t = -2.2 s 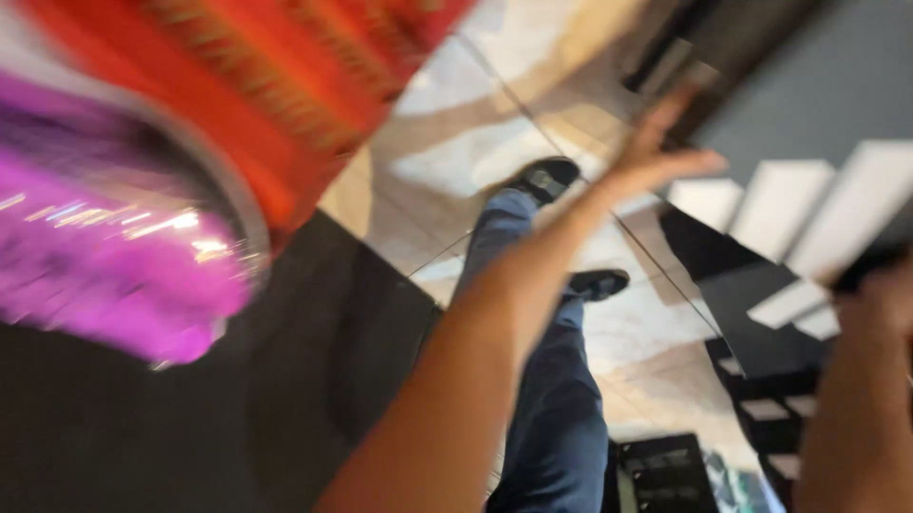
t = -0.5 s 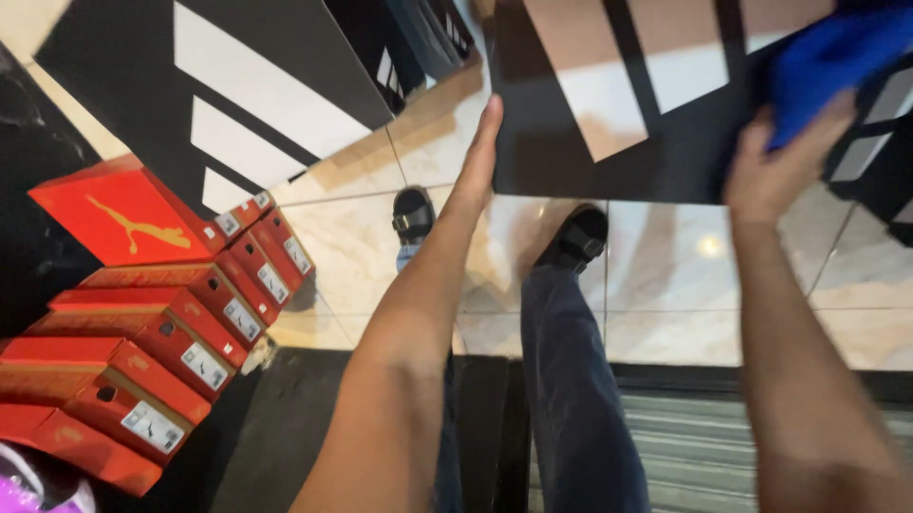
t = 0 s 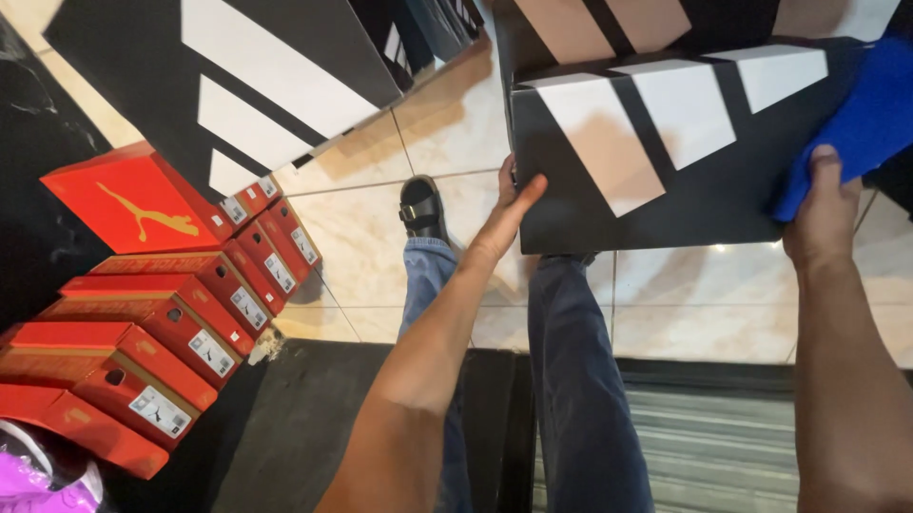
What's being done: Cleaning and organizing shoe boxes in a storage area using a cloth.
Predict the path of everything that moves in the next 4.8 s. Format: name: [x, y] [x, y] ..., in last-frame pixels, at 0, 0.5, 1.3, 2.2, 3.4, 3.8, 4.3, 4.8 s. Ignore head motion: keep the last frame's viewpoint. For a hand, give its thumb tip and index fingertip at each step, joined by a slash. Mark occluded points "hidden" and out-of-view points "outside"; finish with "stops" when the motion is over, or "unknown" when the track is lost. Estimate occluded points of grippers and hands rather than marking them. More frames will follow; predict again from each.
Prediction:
blue cloth: [859, 125] [534, 218] [708, 193] [504, 222] [513, 225] [517, 47] [448, 217] [401, 246]
black Adidas shoe box: [671, 150] [665, 165] [623, 212] [573, 249] [185, 152] [99, 162] [303, 162] [279, 148]
left hand: [539, 180]/[515, 152] [548, 213]/[545, 169] [545, 291]/[537, 199] [527, 316]/[560, 337] [146, 259]/[198, 247] [116, 239]/[156, 192] [269, 71]/outside [163, 76]/[165, 90]
right hand: [824, 156]/[831, 138] [536, 284]/[533, 220] [713, 225]/[738, 218] [538, 285]/[503, 230] [530, 239]/[520, 210] [527, 120]/[537, 72] [398, 199]/[452, 177] [368, 209]/[423, 208]

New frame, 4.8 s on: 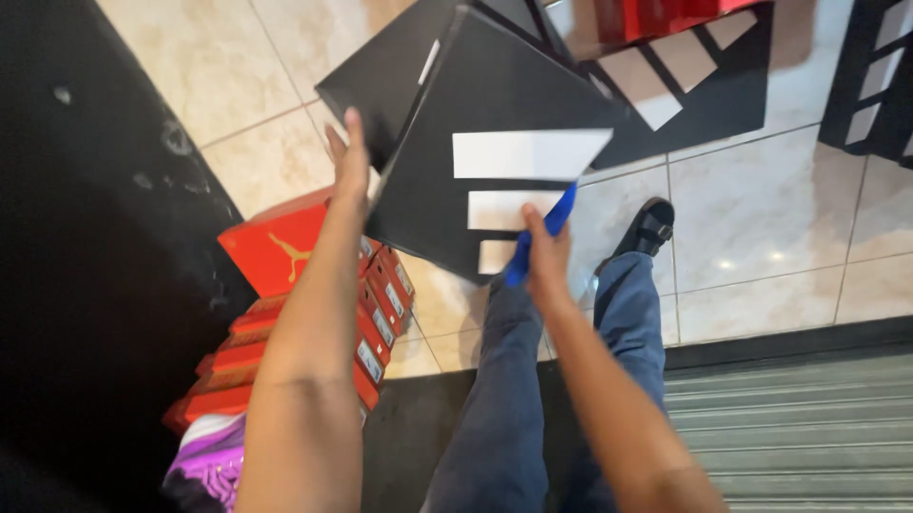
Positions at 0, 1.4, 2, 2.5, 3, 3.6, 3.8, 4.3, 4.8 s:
blue cloth: [542, 231] [601, 82] [386, 141] [466, 306] [782, 167] [704, 20] [641, 44] [782, 21] [645, 58]
black Adidas shoe box: [492, 150] [456, 154] [472, 137] [426, 90] stops
black Adidas shoe box: [682, 83] [682, 83] [682, 83] [682, 83] [682, 83] [682, 83] [682, 83] [706, 69] [787, 77]
left hand: [351, 112]/[327, 126] [329, 192]/[358, 179] [334, 178]/[358, 190] [281, 273]/[310, 270] [615, 325]/[591, 299] [579, 146]/[548, 132] [582, 105]/[560, 96] [594, 67]/[567, 74] [654, 84]/[590, 57]
right hand: [523, 200]/[550, 200] [587, 61]/[597, 63] [429, 196]/[388, 164] [492, 312]/[481, 288] [811, 175]/[787, 182] [659, 89]/[686, 48] [610, 95]/[623, 63] [746, 61]/[781, 36] [642, 118]/[636, 75]

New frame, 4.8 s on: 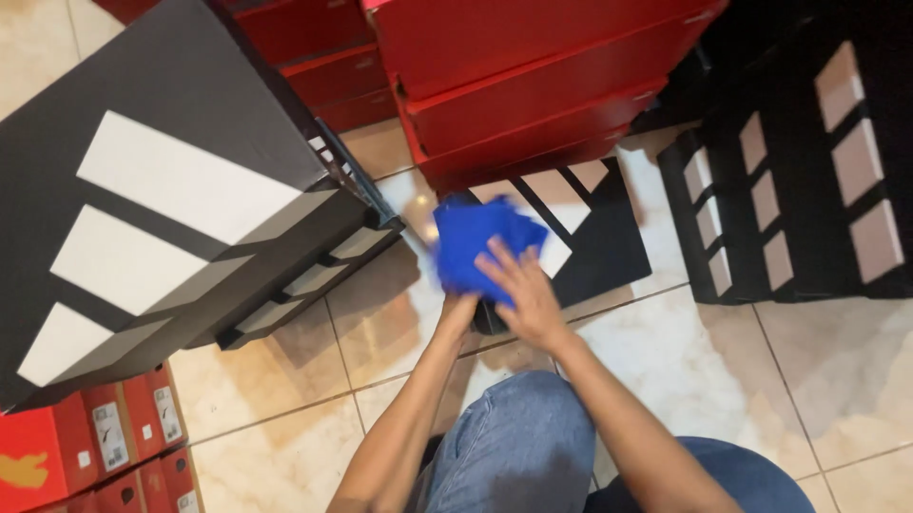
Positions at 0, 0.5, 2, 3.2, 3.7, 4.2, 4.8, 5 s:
blue cloth: [482, 245] [601, 227] [514, 181] [677, 266] [652, 275] [583, 332] [699, 244] [688, 282]
black Adidas shoe box: [549, 242] [593, 270] [545, 235] [577, 247] [580, 278] [586, 246] [586, 204] [580, 197]
left hand: [502, 271]/[446, 248] [518, 326]/[513, 229] [444, 250]/[502, 230] [525, 230]/[495, 187] [573, 216]/[554, 197] [564, 199]/[535, 186] [483, 182]/[499, 143] [474, 168]/[485, 135]
right hand: [490, 304]/[478, 261] [631, 294]/[615, 230] [538, 241]/[522, 190] [665, 258]/[683, 264] [651, 288]/[661, 285] [603, 313]/[579, 317] [711, 256]/[712, 238] [723, 284]/[721, 271]

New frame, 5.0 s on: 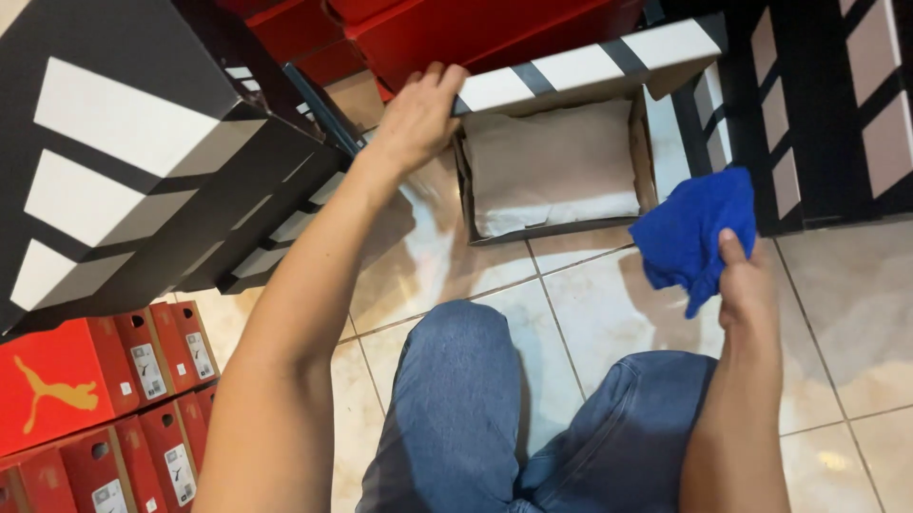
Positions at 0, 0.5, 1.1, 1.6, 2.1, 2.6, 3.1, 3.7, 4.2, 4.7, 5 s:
blue cloth: [693, 235] [712, 228] [543, 157] [558, 182] [572, 341] [788, 308] outside outside outside [663, 411] [493, 306]
black Adidas shoe box: [564, 143] [564, 162] [557, 188] stops
left hand: [453, 117]/[459, 79] [500, 243]/[490, 202] [480, 215]/[470, 205] [480, 218]/[470, 216] [482, 228]/[466, 219] [467, 233]/[466, 234] [441, 246]/[446, 254] [437, 249]/[424, 260] [433, 247]/[418, 255] [479, 246]/[466, 260] [483, 302]/[474, 301]
right hand: [729, 235]/[732, 223] [731, 227]/[730, 219] [515, 200]/[524, 178] [570, 221]/[563, 203] [590, 357]/[575, 353] [863, 337]/[842, 327] outside outside outside [870, 383]/[854, 354] [520, 314]/[520, 284]

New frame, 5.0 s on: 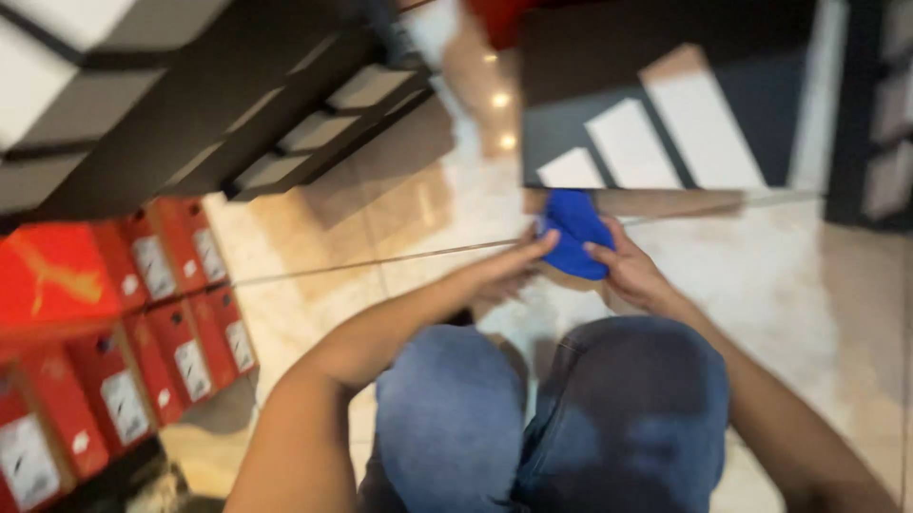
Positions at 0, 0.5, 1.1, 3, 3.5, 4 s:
blue cloth: [573, 234] [348, 375] [395, 150] stops
black Adidas shoe box: [663, 97] [663, 97] [727, 67] outside outside outside
left hand: [554, 227]/[534, 223] [361, 369]/[349, 392] [569, 113]/[577, 115] [536, 263]/[501, 65] outside [151, 171]/[150, 151]
right hand: [586, 248]/[592, 213] [617, 238]/[622, 213] [864, 114]/[879, 124] unknown

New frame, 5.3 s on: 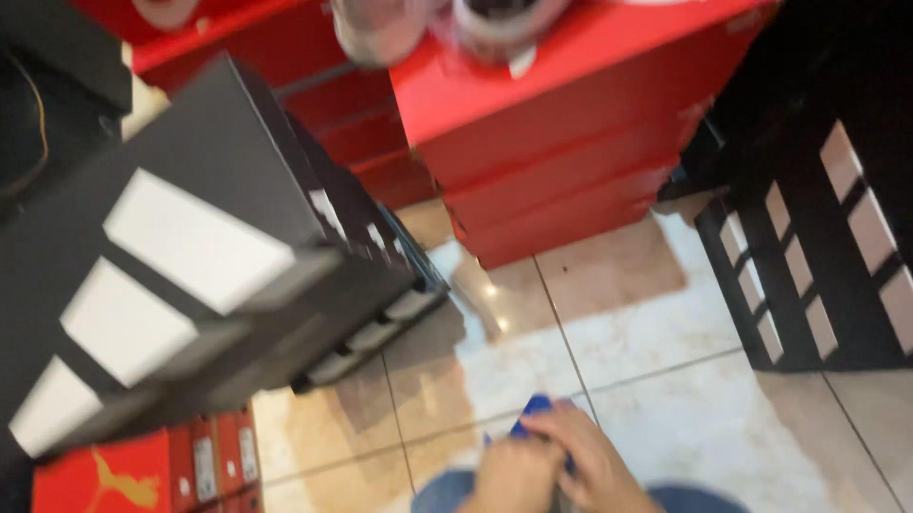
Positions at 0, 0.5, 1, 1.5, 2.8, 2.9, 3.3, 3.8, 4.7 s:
blue cloth: [536, 419] [542, 437] hidden hidden hidden hidden hidden hidden hidden
left hand: [551, 462]/[551, 455] [553, 493]/[555, 477] unknown
right hand: [551, 473]/[529, 423] outside/[557, 501] unknown

